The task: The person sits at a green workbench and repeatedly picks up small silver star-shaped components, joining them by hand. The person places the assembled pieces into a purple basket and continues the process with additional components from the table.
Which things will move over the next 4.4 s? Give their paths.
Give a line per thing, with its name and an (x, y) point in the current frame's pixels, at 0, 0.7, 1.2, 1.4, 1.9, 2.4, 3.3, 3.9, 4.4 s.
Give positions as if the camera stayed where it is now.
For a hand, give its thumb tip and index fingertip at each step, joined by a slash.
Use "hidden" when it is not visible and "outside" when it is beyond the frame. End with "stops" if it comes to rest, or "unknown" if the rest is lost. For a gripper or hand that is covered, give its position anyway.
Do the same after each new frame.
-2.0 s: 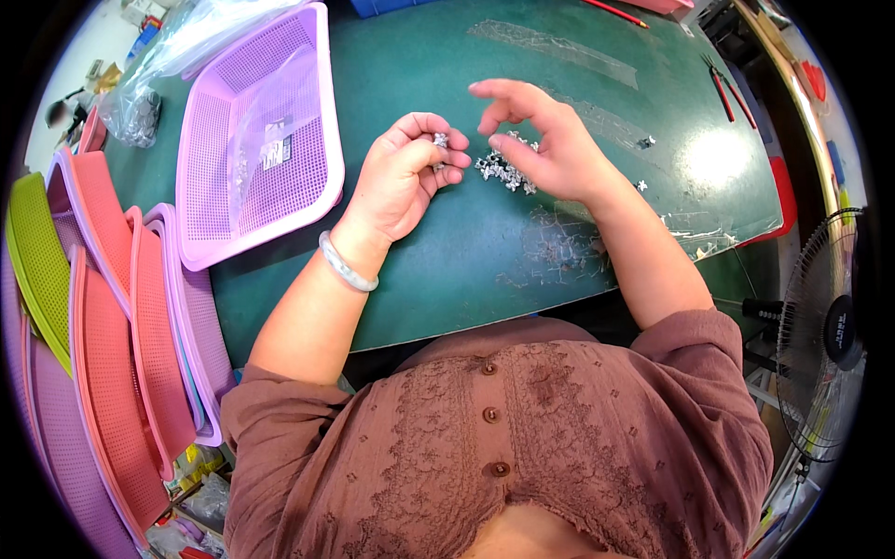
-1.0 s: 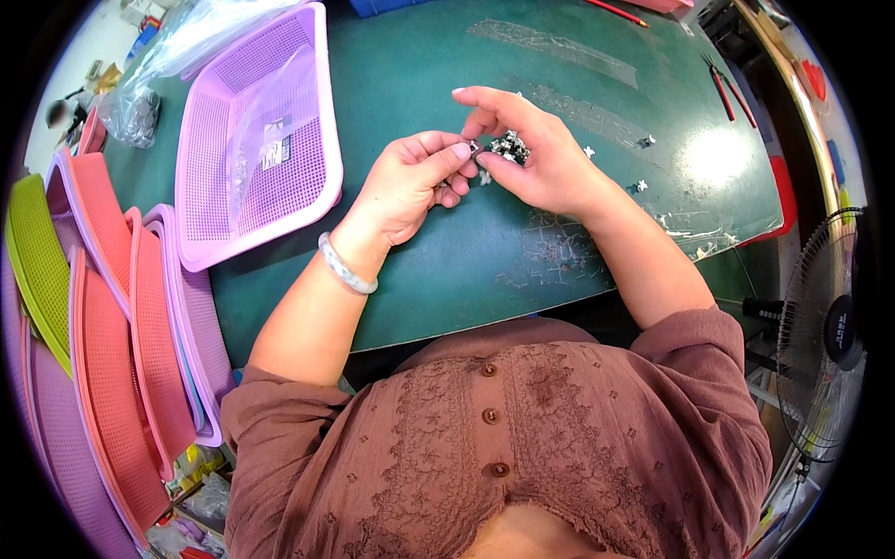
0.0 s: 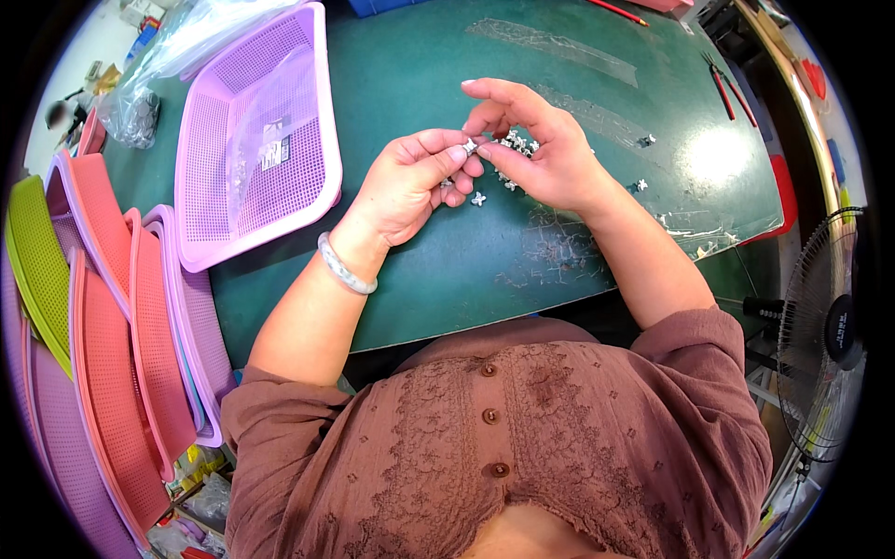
left hand: (459, 148)/(476, 143) (462, 148)/(476, 133) (461, 147)/(472, 128) (466, 147)/(473, 130) (463, 148)/(472, 126) (463, 146)/(472, 125) (460, 141)/(468, 124) (456, 138)/(472, 151) (458, 140)/(473, 144)

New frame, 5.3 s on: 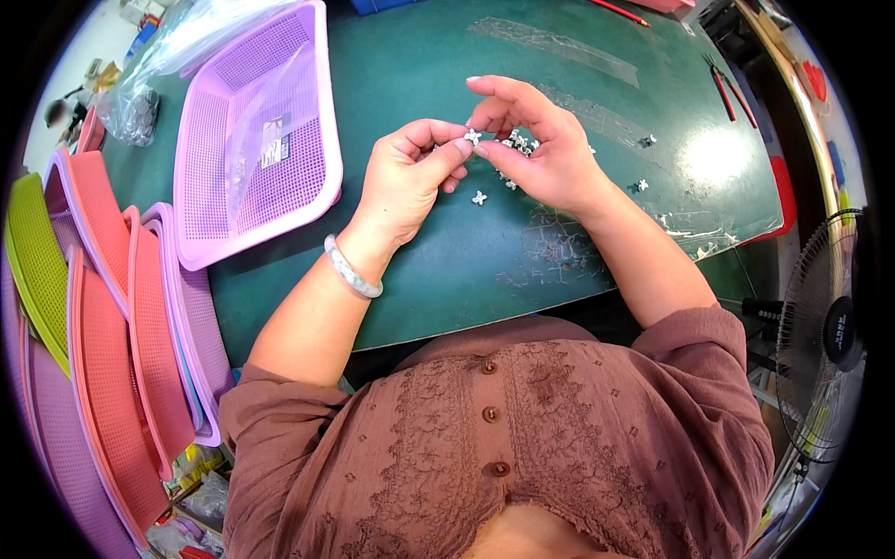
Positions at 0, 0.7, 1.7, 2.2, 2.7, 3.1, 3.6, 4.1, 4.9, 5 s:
left hand: (467, 143)/(472, 138) (469, 143)/(469, 138) (458, 135)/(474, 146) (459, 134)/(472, 149) (456, 132)/(467, 144) (455, 130)/(464, 142) (453, 128)/(461, 143) (455, 128)/(466, 150) (464, 136)/(469, 151) (463, 138)/(472, 144)
right hand: (485, 144)/(474, 87) (487, 137)/(478, 127) (486, 134)/(469, 101) (488, 139)/(466, 100) (488, 136)/(470, 96) (483, 140)/(472, 97) (484, 143)/(471, 99) (480, 154)/(464, 108) (481, 155)/(460, 101) (482, 153)/(465, 99)

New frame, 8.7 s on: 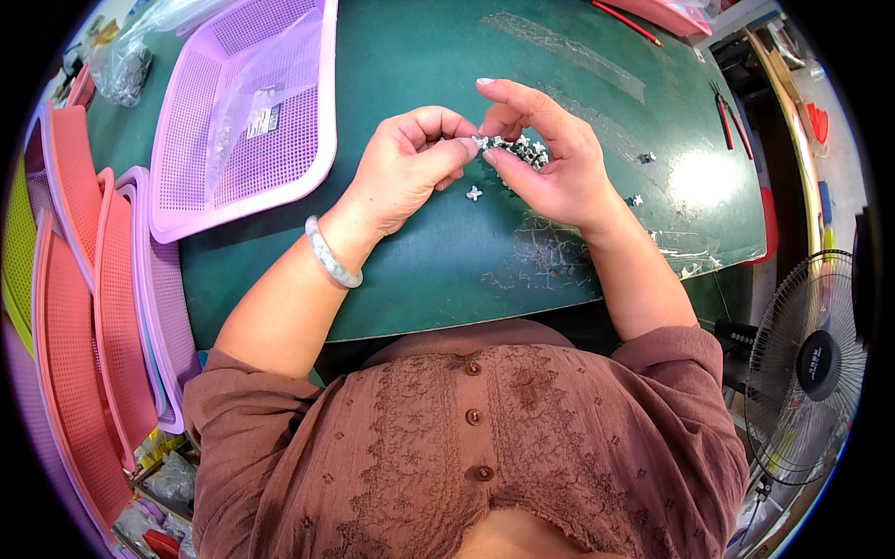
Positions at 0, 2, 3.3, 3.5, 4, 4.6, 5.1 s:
silver star-shaped component: (482, 143) (483, 138) (482, 136) (483, 137) (482, 133) (506, 22) (587, 48)
left hand: (473, 145)/(478, 142) (471, 138)/(474, 140) (469, 135)/(477, 139) (468, 134)/(475, 139) (465, 133)/(471, 145) (463, 124)/(467, 146) (461, 126)/(465, 144)

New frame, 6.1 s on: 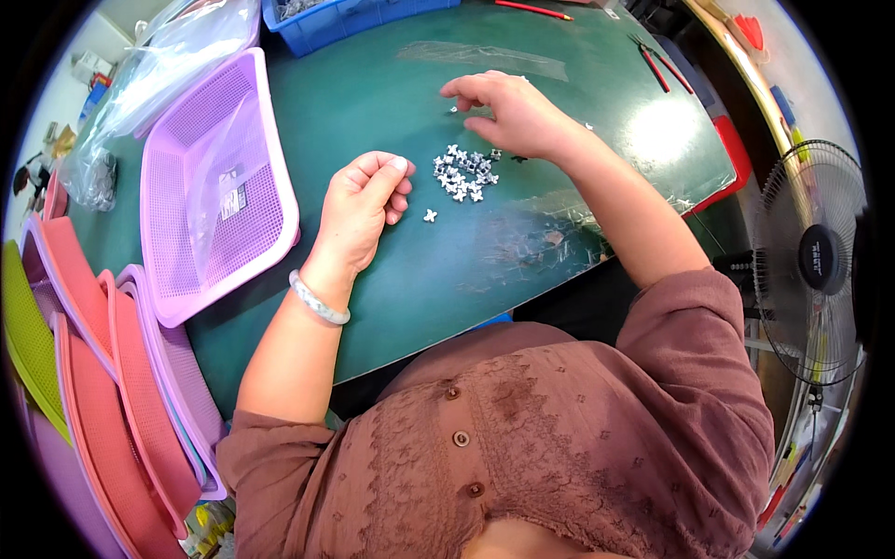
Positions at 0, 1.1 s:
silver star-shaped component: (429, 215) (423, 169)
right hand: (476, 121)/(449, 93) (441, 171)/(405, 118)

